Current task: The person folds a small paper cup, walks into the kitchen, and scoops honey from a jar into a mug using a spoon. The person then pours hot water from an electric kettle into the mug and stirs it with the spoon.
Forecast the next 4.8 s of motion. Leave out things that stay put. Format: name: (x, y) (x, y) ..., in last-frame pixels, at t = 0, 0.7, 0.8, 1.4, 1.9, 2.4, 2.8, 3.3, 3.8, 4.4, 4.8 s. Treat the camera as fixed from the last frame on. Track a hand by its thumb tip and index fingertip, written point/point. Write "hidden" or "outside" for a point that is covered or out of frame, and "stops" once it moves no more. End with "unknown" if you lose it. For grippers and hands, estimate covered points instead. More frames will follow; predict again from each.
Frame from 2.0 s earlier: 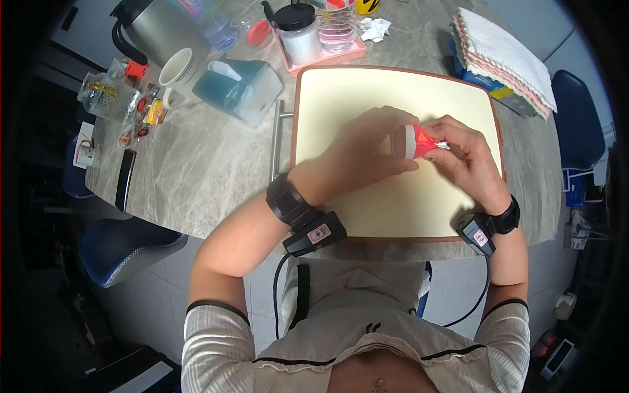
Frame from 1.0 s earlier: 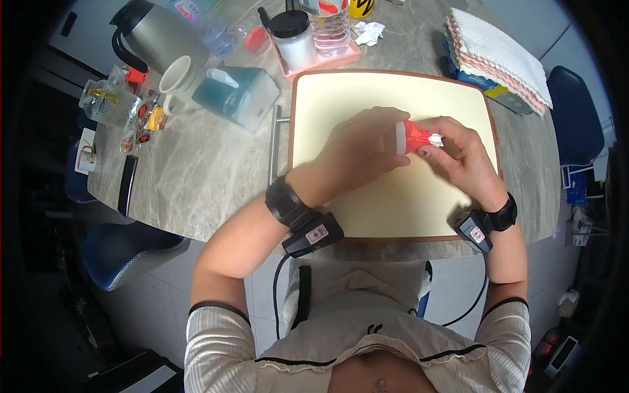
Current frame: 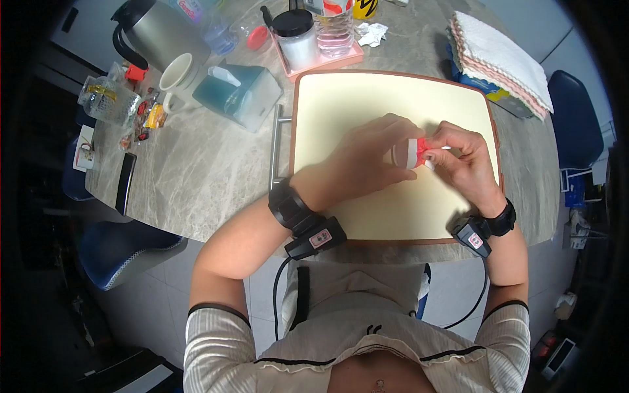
red and white paper cup: (420, 152) (416, 137) (417, 137) (414, 148) (415, 147) (418, 144) (419, 137) (415, 146) (419, 149) (414, 135) (414, 132)
left hand: (407, 175)/(423, 132) (399, 157)/(408, 118) (400, 157)/(409, 119) (403, 166)/(417, 129) (403, 166)/(418, 128) (407, 160)/(407, 121) (404, 156)/(407, 115) (397, 164)/(411, 129) (404, 167)/(414, 131) (402, 156)/(401, 116) (404, 156)/(400, 115)
right hand: (427, 157)/(425, 151) (438, 138)/(436, 131) (438, 139)/(435, 135) (422, 166)/(426, 149) (426, 158)/(430, 151) (424, 158)/(429, 138) (423, 155)/(426, 126) (426, 157)/(427, 140) (430, 157)/(433, 147) (427, 151)/(424, 120) (430, 144)/(429, 120)

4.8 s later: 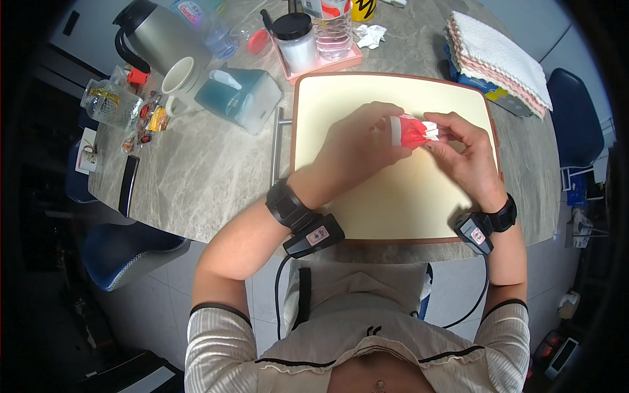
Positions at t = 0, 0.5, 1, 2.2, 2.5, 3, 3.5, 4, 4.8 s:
red and white paper cup: (413, 132) (416, 137) (418, 136) (423, 146) (425, 152) (423, 148) (424, 144) (421, 144) (418, 128)
left hand: (403, 156)/(399, 115) (405, 159)/(400, 120) (406, 162)/(405, 118) (407, 175)/(408, 127) (409, 179)/(413, 131) (408, 177)/(408, 130) (409, 173)/(407, 128) (408, 169)/(405, 128) (406, 151)/(398, 119)
right hand: (429, 144)/(428, 120) (437, 143)/(434, 133) (434, 137)/(425, 127) (430, 142)/(426, 141) (428, 147)/(429, 149) (426, 149)/(427, 144) (424, 158)/(425, 134) (423, 161)/(420, 132) (432, 148)/(438, 105)

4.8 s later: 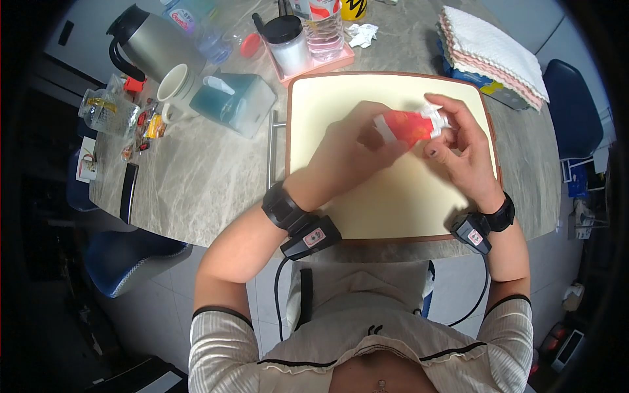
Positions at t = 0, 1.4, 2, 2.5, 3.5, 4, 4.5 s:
red and white paper cup: (410, 126) (408, 124) (415, 129) (411, 127) (413, 146) (415, 139) (416, 139)
left hand: (399, 150)/(390, 118) (391, 134)/(384, 115) (391, 137)/(387, 116) (398, 157)/(391, 118) (400, 178)/(402, 124) (403, 171)/(398, 118) (402, 168)/(398, 121)
right hand: (425, 145)/(430, 102) (427, 138)/(425, 132) (433, 136)/(436, 127) (425, 137)/(430, 93) (424, 151)/(423, 140) (422, 154)/(423, 122) (419, 167)/(421, 126)

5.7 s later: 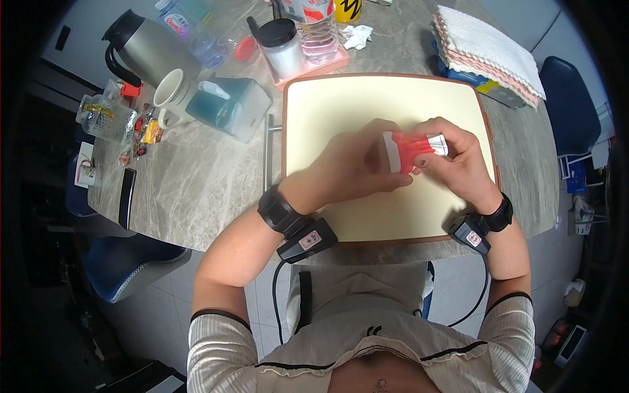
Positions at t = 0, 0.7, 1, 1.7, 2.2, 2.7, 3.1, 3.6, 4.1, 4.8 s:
red and white paper cup: (411, 150) (414, 152) (415, 142) (410, 142) (409, 144) (408, 151) (409, 149) (407, 151) (413, 151) (407, 137)
left hand: (399, 183)/(396, 133) (401, 187)/(401, 137) (398, 172)/(394, 130) (389, 144)/(393, 123) (400, 168)/(400, 127) (400, 176)/(401, 133) (399, 165)/(400, 134) (400, 179)/(397, 133) (398, 183)/(399, 135) (407, 163)/(401, 109)
right hand: (415, 158)/(412, 141) (420, 153)/(417, 149) (419, 153)/(415, 118) (417, 164)/(420, 121) (418, 158)/(420, 134) (423, 158)/(424, 143) (418, 162)/(414, 127) (423, 151)/(416, 136) (427, 144)/(421, 134) (416, 159)/(418, 121)

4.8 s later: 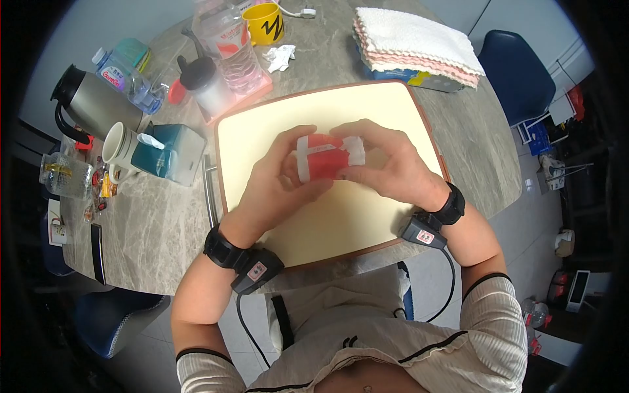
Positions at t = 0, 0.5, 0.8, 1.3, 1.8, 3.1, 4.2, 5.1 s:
red and white paper cup: (327, 156) (330, 171) (325, 170) (326, 169) (328, 169) (327, 174) (329, 175) (330, 167)
left hand: (330, 183)/(318, 129) (330, 200)/(324, 143) (327, 194)/(322, 149) (331, 194)/(318, 137) (327, 199)/(327, 145) (328, 194)/(322, 157) (318, 178)/(315, 162) (324, 201)/(326, 143)
right hand: (342, 175)/(337, 137) (348, 165)/(345, 156) (346, 165)/(340, 150) (342, 184)/(332, 145) (342, 179)/(340, 155) (345, 184)/(341, 163) (340, 184)/(331, 157) (340, 176)/(333, 139)

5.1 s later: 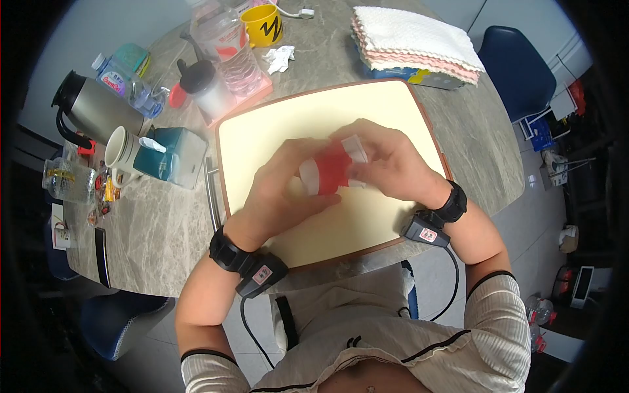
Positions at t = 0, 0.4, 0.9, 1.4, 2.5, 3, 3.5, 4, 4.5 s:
left hand: (327, 201)/(327, 143) (325, 198)/(310, 145) (333, 199)/(323, 168) (327, 187)/(324, 143) (323, 183)/(322, 166) (327, 182)/(320, 135) (326, 194)/(326, 148) (328, 191)/(333, 174) (318, 170)/(321, 153)
right hand: (342, 175)/(334, 138) (340, 186)/(332, 138) (346, 182)/(343, 164) (344, 168)/(346, 155) (343, 182)/(330, 153) (340, 180)/(333, 128) (342, 181)/(335, 140) (344, 184)/(340, 163) (346, 194)/(327, 140)

